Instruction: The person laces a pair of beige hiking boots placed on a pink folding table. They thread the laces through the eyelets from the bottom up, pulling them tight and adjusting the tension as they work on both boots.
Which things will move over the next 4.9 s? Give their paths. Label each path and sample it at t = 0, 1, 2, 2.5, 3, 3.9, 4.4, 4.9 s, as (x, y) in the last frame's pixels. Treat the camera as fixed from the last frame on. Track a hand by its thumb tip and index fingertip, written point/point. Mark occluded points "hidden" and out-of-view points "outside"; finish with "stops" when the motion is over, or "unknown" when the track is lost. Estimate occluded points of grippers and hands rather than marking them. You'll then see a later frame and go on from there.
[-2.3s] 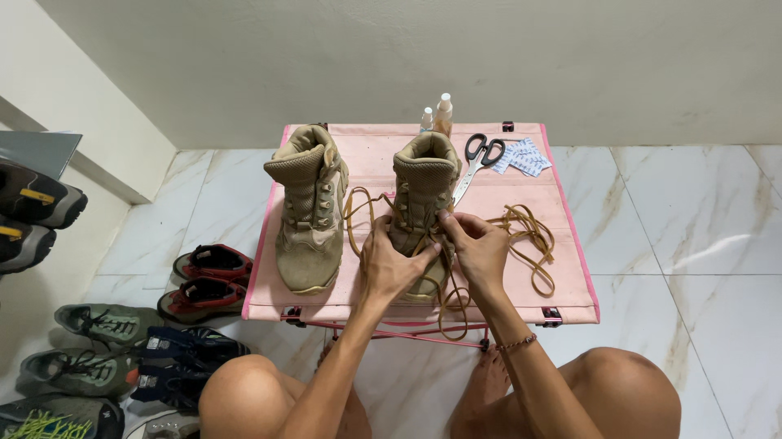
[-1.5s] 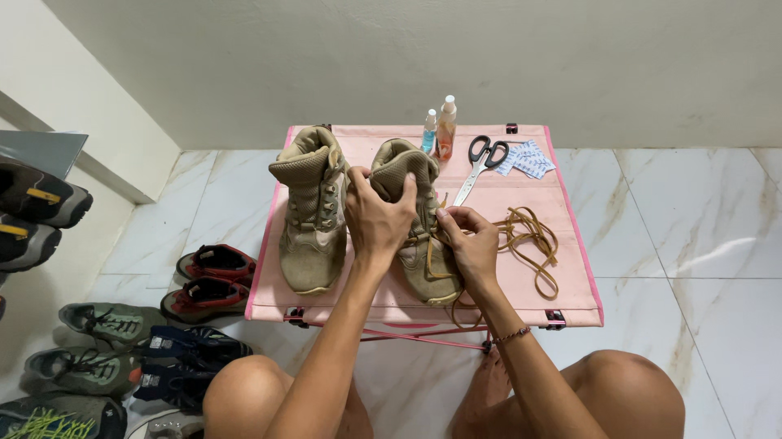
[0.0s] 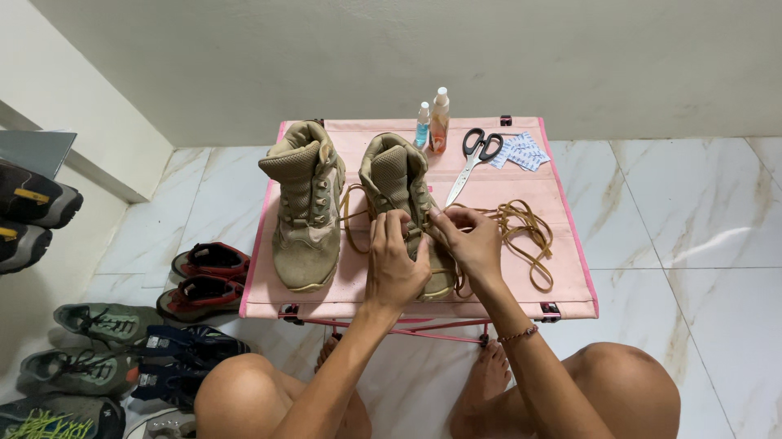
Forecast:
tan shoelace: (430, 232) (427, 229) (423, 234) (436, 227) (420, 229) (416, 232) stops
left hand: (424, 240)/(411, 220) (423, 240)/(417, 232) (414, 236)/(414, 229) (415, 234)/(412, 224) (416, 234)/(414, 225) (402, 240)/(400, 231) (377, 222)/(378, 235) (373, 219)/(376, 223)
right hand: (429, 211)/(443, 211) (425, 212)/(433, 211) (424, 216)/(440, 201) (481, 174)/(501, 176) (421, 216)/(429, 212) (428, 208)/(435, 207) (451, 201)/(446, 201) (455, 205)/(447, 206)

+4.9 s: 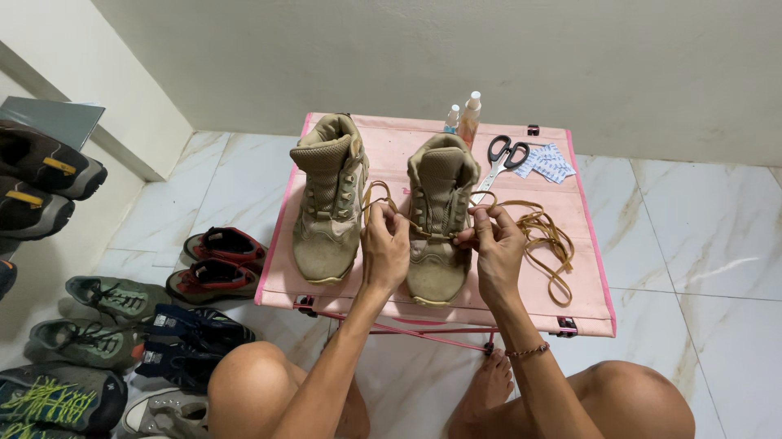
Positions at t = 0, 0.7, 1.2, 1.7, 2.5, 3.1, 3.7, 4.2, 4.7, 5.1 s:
tan shoelace: (436, 235) (446, 248) (454, 246) (448, 247) (444, 245) (439, 236) (446, 223) (449, 219) (440, 234) (437, 230)
left hand: (395, 216)/(397, 221) (428, 239)/(412, 217) (430, 240)/(424, 220) (422, 228)/(410, 207) (389, 194)/(386, 195) (424, 213)/(416, 199) (446, 218)/(456, 190) (445, 232)/(447, 225) (361, 213)/(349, 227) (346, 186)/(318, 211)
right hand: (480, 210)/(471, 210) (489, 216)/(488, 209) (489, 227)/(491, 216) (505, 222)/(503, 208) (487, 223)/(482, 215) (442, 252)/(445, 229) (453, 212)/(446, 247) (474, 205)/(447, 220) (515, 209)/(498, 224) (590, 192)/(576, 189)

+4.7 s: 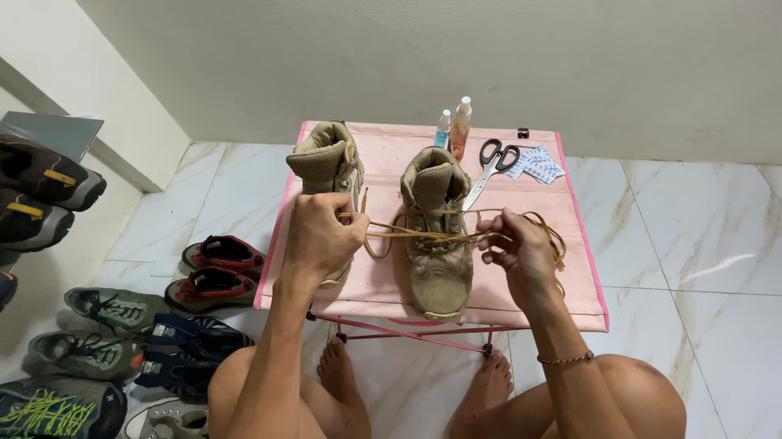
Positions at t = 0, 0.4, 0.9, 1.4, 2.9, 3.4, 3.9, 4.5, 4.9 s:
tan shoelace: (434, 235) (431, 231) (434, 238) (435, 235) (432, 237) (452, 242) stops
tan shoelace: (550, 245) (550, 245) (550, 245) (550, 245) (550, 245) (550, 245) (534, 245) (523, 245) (526, 245)
left hand: (356, 216)/(345, 231) (340, 190)/(314, 215) (412, 252)/(417, 225) (384, 218)/(373, 226) (387, 254)/(391, 238) (440, 252)/(439, 243) (434, 248)/(435, 251) (428, 241)/(437, 244) (419, 245)/(434, 239)
right hand: (507, 209)/(491, 225) (579, 191)/(565, 188) (471, 228)/(466, 208) (503, 212)/(496, 206) (475, 238)/(469, 231) (512, 235)/(504, 217) (495, 237)/(493, 233) (549, 192)/(549, 191) (642, 193)/(641, 196)

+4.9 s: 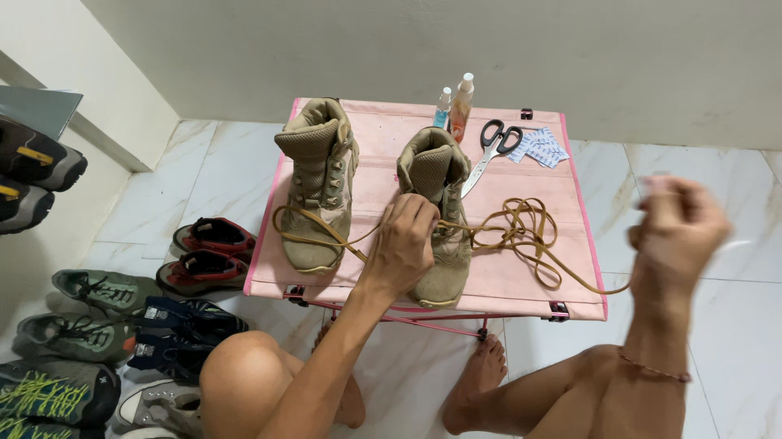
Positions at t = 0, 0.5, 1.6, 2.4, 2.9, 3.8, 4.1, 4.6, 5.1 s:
tan shoelace: (448, 227) (449, 227) (444, 231) (435, 231) (431, 228) (421, 228) (418, 235) stops
tan shoelace: (528, 232) (529, 238) (539, 214) stops
left hand: (417, 231)/(433, 225) (429, 223)/(431, 226) (428, 216)/(436, 206) (413, 208)/(409, 187) (436, 166)/(430, 153) (430, 155)/(424, 147) (430, 156)/(423, 149) (432, 159)/(421, 152) (428, 155)/(417, 152)
right hand: (652, 179)/(650, 182) (505, 208)/(496, 218) (469, 220)/(465, 212) (451, 229)/(452, 224) (452, 228)/(452, 223) (445, 240)/(429, 230) (422, 250)/(430, 238) (432, 244)/(429, 241) (435, 248)/(432, 254)

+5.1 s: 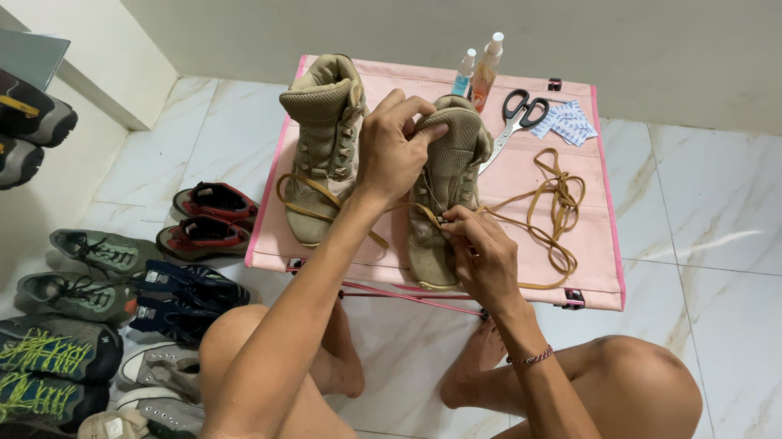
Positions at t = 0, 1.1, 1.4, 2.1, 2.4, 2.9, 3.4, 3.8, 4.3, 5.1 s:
tan shoelace: (431, 215) (434, 218) (443, 217) (434, 216) (434, 216) (435, 214) (463, 214) (455, 214) (439, 213) (443, 203)
left hand: (448, 125)/(436, 121) (427, 186)/(428, 174) (442, 210)/(441, 226) (436, 151)/(427, 138) (446, 137)/(445, 126) (436, 130)/(431, 123) (453, 207)/(454, 197) (436, 198)/(454, 198) (415, 217)/(411, 196) (390, 203)/(395, 211)
right hand: (448, 228)/(444, 233) (445, 227)/(445, 232) (452, 230)/(457, 237) (445, 224)/(443, 227) (444, 226)/(443, 228) (447, 227)/(443, 223) (490, 200)/(496, 190) (494, 207)/(499, 207) (468, 214)/(472, 208) (492, 195)/(498, 201)

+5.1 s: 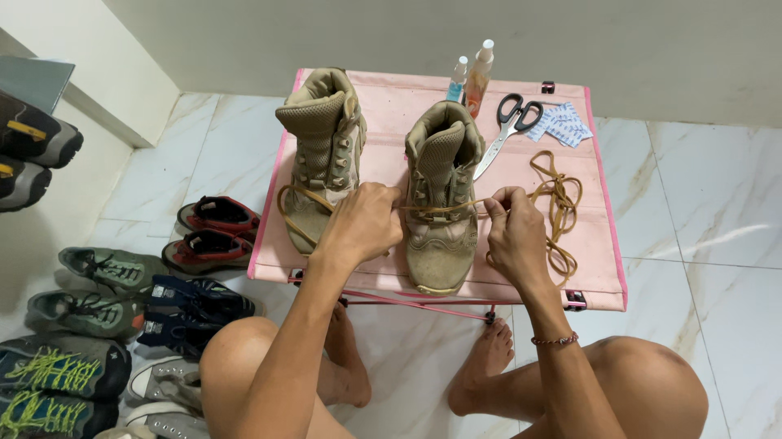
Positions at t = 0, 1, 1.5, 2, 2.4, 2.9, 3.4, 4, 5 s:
tan shoelace: (440, 210) (455, 216) stops
left hand: (386, 212)/(392, 219) (451, 211)/(448, 194) (445, 213)/(452, 199) (445, 213)/(454, 201) (439, 224)/(453, 203) (414, 222)/(421, 197) (396, 199)/(419, 187) (405, 230)/(434, 192) (437, 224)/(451, 200)
right hand: (488, 199)/(494, 205) (465, 215)/(467, 197) (460, 216)/(480, 201) (461, 213)/(484, 204) (472, 216)/(487, 211) (530, 185)/(542, 177) (487, 213)/(490, 201) (463, 205)/(479, 199) (460, 212)/(463, 214)

